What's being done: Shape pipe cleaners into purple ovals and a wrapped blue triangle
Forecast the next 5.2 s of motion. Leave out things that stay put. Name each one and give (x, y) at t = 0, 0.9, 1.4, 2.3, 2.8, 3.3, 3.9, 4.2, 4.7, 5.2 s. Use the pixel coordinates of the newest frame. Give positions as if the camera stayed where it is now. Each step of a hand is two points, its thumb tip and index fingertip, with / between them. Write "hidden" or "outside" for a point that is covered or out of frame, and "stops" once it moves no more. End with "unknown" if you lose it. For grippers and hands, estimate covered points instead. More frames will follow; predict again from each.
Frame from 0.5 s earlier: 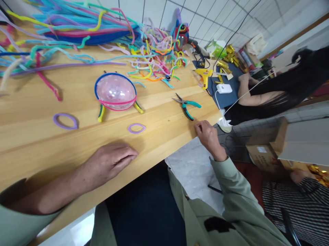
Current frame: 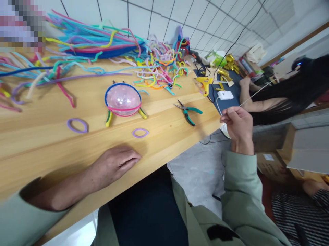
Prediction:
teal-handled pliers: (187, 111) (187, 111) (187, 111) (187, 111) (187, 111) (187, 111) (187, 111) (187, 111) (187, 111) (194, 107)
right hand: (225, 108)/(227, 112) (190, 80)/(188, 82) (189, 80)/(191, 80) (188, 80)/(190, 80) (190, 80)/(192, 81) (191, 82)/(193, 83) unknown

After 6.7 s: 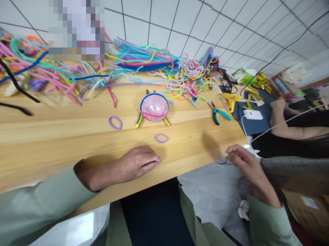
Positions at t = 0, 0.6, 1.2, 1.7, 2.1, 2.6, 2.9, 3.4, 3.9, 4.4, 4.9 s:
purple pipe cleaner oval: (115, 123) (115, 123) (120, 123) (125, 125) (127, 129) stops
left hand: (159, 162)/(156, 166) (145, 143)/(148, 145) (116, 119)/(114, 123) (122, 123)/(118, 126) (122, 116)/(119, 119) (150, 113)/(144, 95) (152, 112)/(150, 97) (151, 112)/(148, 97) (119, 118)/(116, 119) (124, 125)/(121, 128) (123, 125)/(121, 128)
right hand: (226, 153)/(226, 153) (197, 136)/(194, 138) (179, 107)/(175, 106) (178, 105)/(176, 105) (180, 104)/(181, 111) (165, 115)/(166, 104) (165, 114)/(165, 103) (165, 113)/(165, 102) (173, 131)/(173, 132) (170, 130)/(166, 132) (169, 132)/(168, 134)

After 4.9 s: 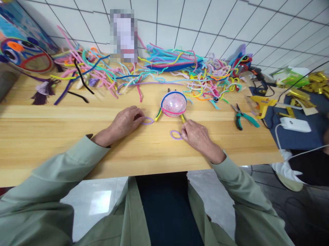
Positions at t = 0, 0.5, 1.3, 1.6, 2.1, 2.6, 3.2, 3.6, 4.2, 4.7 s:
right hand: (185, 130)/(183, 131) (173, 129)/(167, 120) (185, 130)/(179, 127) (179, 124)/(180, 128) (188, 130)/(185, 130) (183, 129)/(183, 132) (207, 176)/(209, 177) (205, 173)/(204, 178) (200, 174)/(203, 176) (197, 173)/(197, 173)

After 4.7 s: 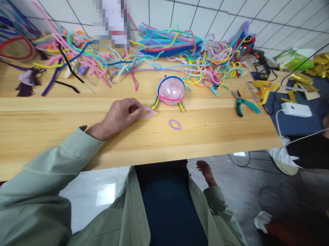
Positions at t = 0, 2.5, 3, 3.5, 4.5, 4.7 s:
purple pipe cleaner oval: (147, 112) (163, 128) stops
left hand: (145, 109)/(141, 112) (161, 133)/(165, 130) (162, 132)/(165, 128) (164, 131)/(170, 127) (143, 108)/(150, 111) (141, 104)/(148, 110)

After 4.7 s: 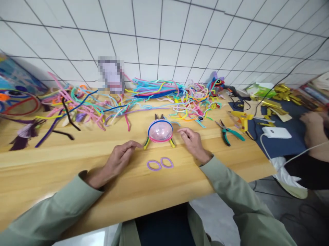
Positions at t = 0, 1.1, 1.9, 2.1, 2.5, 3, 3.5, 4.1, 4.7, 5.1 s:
left hand: (134, 146)/(141, 148) (134, 146)/(138, 148) (137, 148)/(145, 147) (137, 148)/(145, 148) (138, 148)/(146, 149) (137, 149)/(145, 148) (135, 149)/(145, 149) (135, 147)/(143, 146) (151, 97)/(154, 97) (157, 97)/(159, 85)

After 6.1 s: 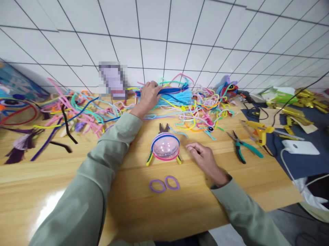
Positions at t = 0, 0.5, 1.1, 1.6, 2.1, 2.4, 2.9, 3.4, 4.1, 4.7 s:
bundle of dark blue and pink pipe cleaners: (162, 90) (160, 90) (162, 87) (160, 86) (160, 89) (158, 90) (158, 90) (158, 92) (161, 90) (155, 76)
bent yellow pipe cleaner: (160, 98) (160, 98) (160, 84) (162, 84) (161, 85) (157, 82) (163, 95) (163, 99) (159, 89) (141, 75)
left hand: (158, 94)/(161, 87) (165, 105)/(166, 94) (160, 94)/(163, 87) (158, 91)/(160, 93) (156, 92)/(156, 92) (154, 92)/(154, 89) (166, 101)/(161, 94) (162, 97)/(163, 98) (153, 92)/(157, 88) (150, 81)/(148, 87)

